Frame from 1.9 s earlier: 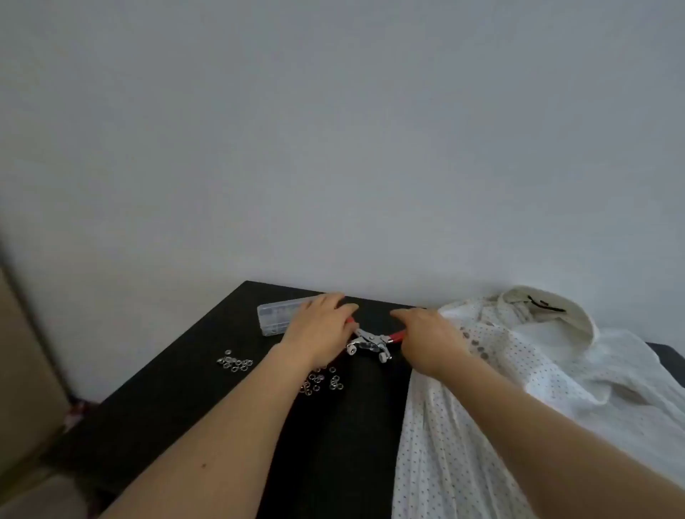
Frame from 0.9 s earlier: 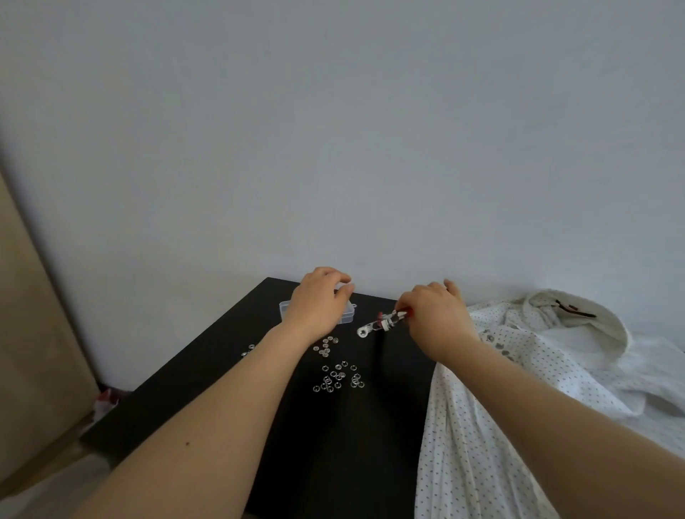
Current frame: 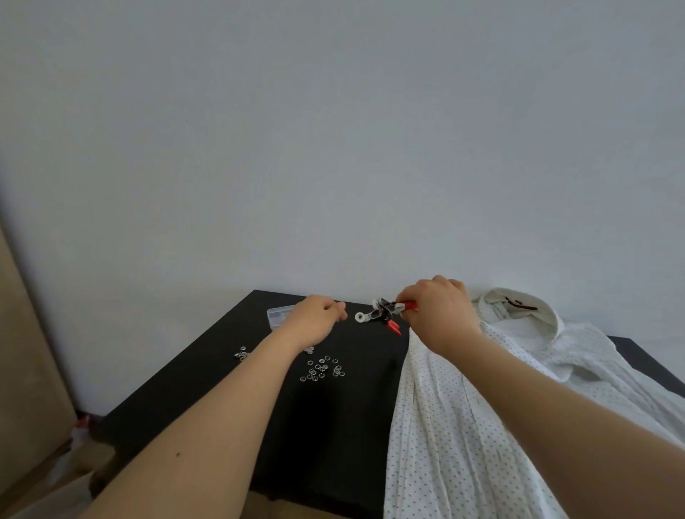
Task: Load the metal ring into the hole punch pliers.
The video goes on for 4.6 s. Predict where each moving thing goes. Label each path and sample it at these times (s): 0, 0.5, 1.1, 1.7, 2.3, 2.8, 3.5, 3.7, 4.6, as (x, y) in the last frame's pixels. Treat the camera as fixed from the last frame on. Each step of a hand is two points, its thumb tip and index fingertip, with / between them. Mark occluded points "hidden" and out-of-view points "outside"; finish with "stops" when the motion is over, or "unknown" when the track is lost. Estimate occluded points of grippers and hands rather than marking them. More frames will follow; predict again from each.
small metal snap ring: hidden hidden hidden hidden hidden hidden hidden (332, 323) (359, 319)
left hand: (342, 300)/(350, 319) (363, 311)/(362, 323) (374, 310)/(375, 298) (341, 283)/(345, 288) (319, 346)/(320, 347) (301, 317)/(301, 320) (320, 334)/(321, 336) (332, 323)/(331, 326) (357, 315)/(361, 315)
right hand: (409, 297)/(394, 295) (402, 318)/(398, 310) (383, 318)/(395, 321) (404, 298)/(398, 305) (389, 293)/(385, 298) (392, 293)/(389, 298) (383, 295)/(383, 300) (384, 295)/(382, 300) (392, 286)/(388, 292)

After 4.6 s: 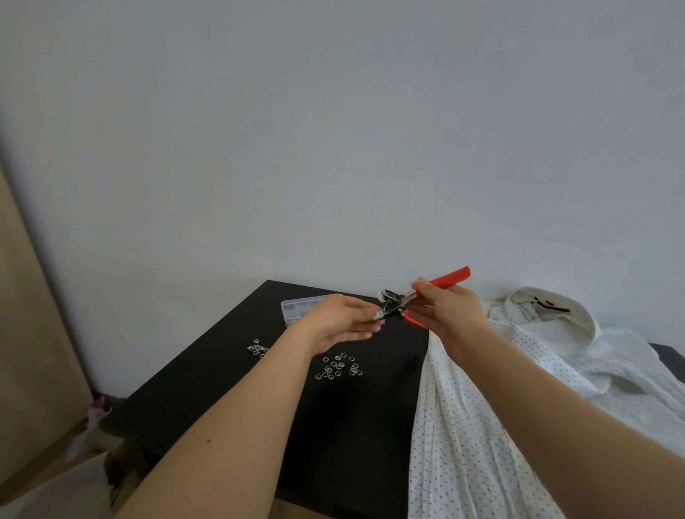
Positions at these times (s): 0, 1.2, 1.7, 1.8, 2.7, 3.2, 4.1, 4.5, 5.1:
red-handled hole punch pliers: (406, 301) (409, 291) (414, 293) (415, 300) (393, 310) (398, 312) stops
left hand: (377, 312)/(381, 311) (386, 315)/(392, 317) (397, 296)/(402, 311) (383, 295)/(387, 313) (317, 335)/(322, 337) (348, 348)/(339, 348) (350, 369)/(348, 365) (343, 348)/(346, 346) (363, 370)/(357, 366)
right hand: (416, 282)/(412, 288) (411, 321)/(410, 303) (427, 298)/(421, 305) (425, 295)/(421, 304) (403, 302)/(401, 317) (407, 306)/(404, 320) (408, 310)/(404, 323) stops

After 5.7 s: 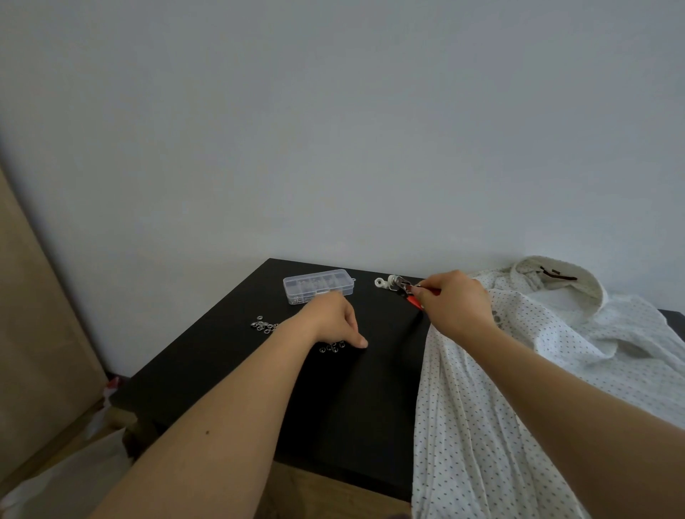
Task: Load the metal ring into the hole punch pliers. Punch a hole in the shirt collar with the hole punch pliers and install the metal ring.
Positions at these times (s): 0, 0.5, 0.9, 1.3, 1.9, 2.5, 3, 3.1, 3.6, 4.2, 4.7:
red-handled hole punch pliers: (405, 288) (405, 289) (406, 289) (405, 292) (404, 289) (413, 295) (420, 298) (421, 298) (423, 302) (483, 300) (595, 311)
white dotted shirt: (546, 385) (546, 385) (546, 385) (546, 385) (546, 385) (546, 385) (546, 385) (546, 385) (546, 385) (546, 385) (627, 429)
small metal ring: hidden (360, 329) (369, 284) (381, 284) (382, 284) hidden hidden hidden hidden hidden hidden
left hand: (367, 341)/(358, 335) (360, 323)/(359, 327) (370, 285)/(367, 278) (380, 282)/(380, 278) (380, 285)/(380, 277) (388, 275)/(385, 269) (398, 278)/(396, 277) (399, 278)/(397, 279) (395, 279)/(396, 281) (420, 279)/(426, 288) (482, 317)/(485, 323)
right hand: (415, 283)/(411, 295) (415, 282)/(412, 295) (417, 283)/(412, 296) (415, 284)/(412, 298) (413, 280)/(408, 294) (420, 314)/(403, 313) (436, 316)/(414, 324) (436, 317)/(414, 326) (438, 320)/(418, 328) (496, 318)/(475, 326) (608, 325)/(588, 336)

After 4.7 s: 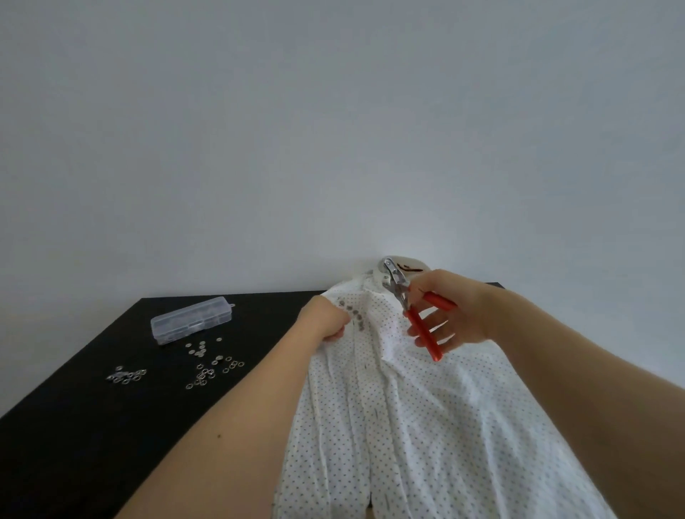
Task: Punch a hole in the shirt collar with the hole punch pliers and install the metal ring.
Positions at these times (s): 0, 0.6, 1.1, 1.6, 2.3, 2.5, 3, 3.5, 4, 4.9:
red-handled hole punch pliers: (407, 299) (417, 299) (406, 309) (399, 301) (396, 292) (413, 280) (438, 266) (430, 320) (416, 327) (413, 327)
white dotted shirt: (412, 391) (416, 380) (402, 378) (390, 375) (385, 357) (399, 361) (434, 375) (432, 394) (421, 397) (431, 398)
left hand: (344, 319)/(345, 324) (356, 312)/(352, 316) (348, 313)/(340, 315) (342, 319)/(338, 319) (357, 311)/(357, 312) (370, 301)/(370, 302) (395, 288)/(398, 293) (400, 292)/(396, 297) (394, 283)/(392, 299) (398, 286)/(397, 296)
right hand: (413, 308)/(408, 319) (423, 306)/(416, 318) (411, 321)/(405, 329) (397, 315)/(396, 319) (395, 304)/(397, 308) (411, 293)/(413, 296) (436, 270)/(434, 280) (435, 331)/(425, 347) (421, 337)/(412, 354) (410, 347)/(404, 347)

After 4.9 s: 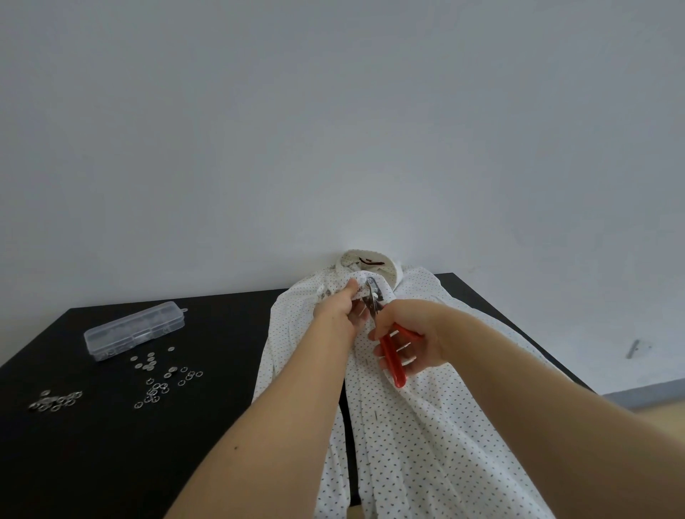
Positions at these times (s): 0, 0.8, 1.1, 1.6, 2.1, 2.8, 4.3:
left hand: (363, 280)/(363, 290) (361, 279)/(361, 291) (378, 282)/(366, 288) (374, 285)/(362, 285) (372, 286)/(360, 286) (372, 277)/(363, 282) (356, 277)/(350, 290)
right hand: (380, 341)/(373, 341) (372, 344)/(373, 342) (378, 342)/(378, 345) (380, 344)/(374, 347) (378, 344)/(372, 351) (378, 341)/(372, 344) (366, 337)/(360, 340)

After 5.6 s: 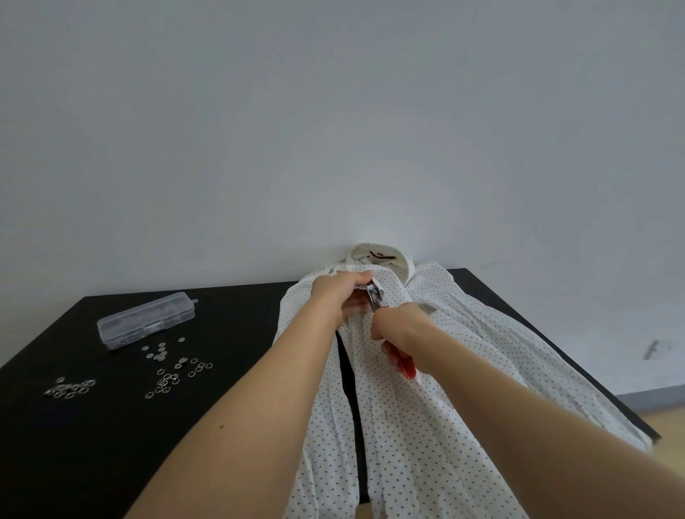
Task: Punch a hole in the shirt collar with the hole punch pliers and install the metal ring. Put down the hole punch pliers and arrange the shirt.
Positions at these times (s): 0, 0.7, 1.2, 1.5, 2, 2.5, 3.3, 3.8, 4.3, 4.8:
red-handled hole punch pliers: (380, 309) (376, 316) (378, 316) (377, 318) (369, 321) (352, 276) (223, 288) (230, 301) (235, 306) (235, 306)
white dotted shirt: (417, 387) (415, 383) (416, 384) (416, 383) (406, 385) (388, 378) (375, 337) (375, 337) (375, 337) (380, 368)
left hand: (376, 275)/(368, 281) (369, 279)/(361, 284) (362, 288)/(359, 286) (359, 284)/(354, 285) (338, 279)/(335, 285) (321, 269)/(312, 295) (179, 262)/(188, 279) (193, 269)/(201, 285) (216, 266)/(223, 281) (308, 291)/(312, 294)
right hand: (384, 337)/(382, 344) (363, 321)/(361, 337) (364, 318)/(363, 337) (365, 318)/(364, 339) (368, 331)/(356, 345) (356, 290)/(350, 288) (241, 281)/(252, 286) (265, 295)/(262, 297) (273, 284)/(270, 288) (364, 277)/(363, 287)

